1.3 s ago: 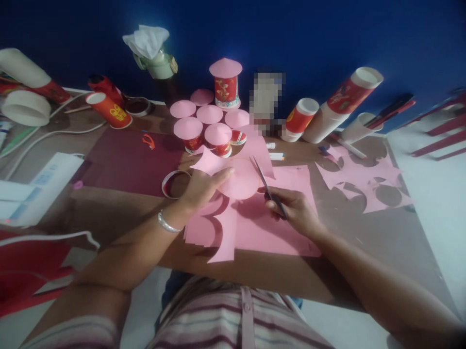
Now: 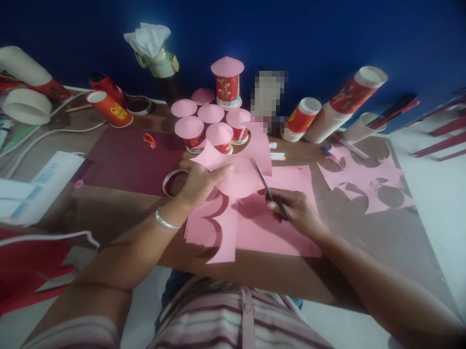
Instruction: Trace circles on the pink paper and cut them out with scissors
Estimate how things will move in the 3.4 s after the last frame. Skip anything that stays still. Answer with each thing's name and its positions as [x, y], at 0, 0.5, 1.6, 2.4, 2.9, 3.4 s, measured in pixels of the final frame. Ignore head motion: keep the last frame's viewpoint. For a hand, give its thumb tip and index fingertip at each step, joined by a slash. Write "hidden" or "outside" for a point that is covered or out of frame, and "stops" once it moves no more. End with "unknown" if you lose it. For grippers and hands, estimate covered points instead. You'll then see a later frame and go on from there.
left hand: [236, 164]/[232, 153] [236, 164]/[232, 154] [233, 161]/[232, 155] [235, 164]/[232, 159] [235, 167]/[233, 162] [236, 169]/[234, 163]

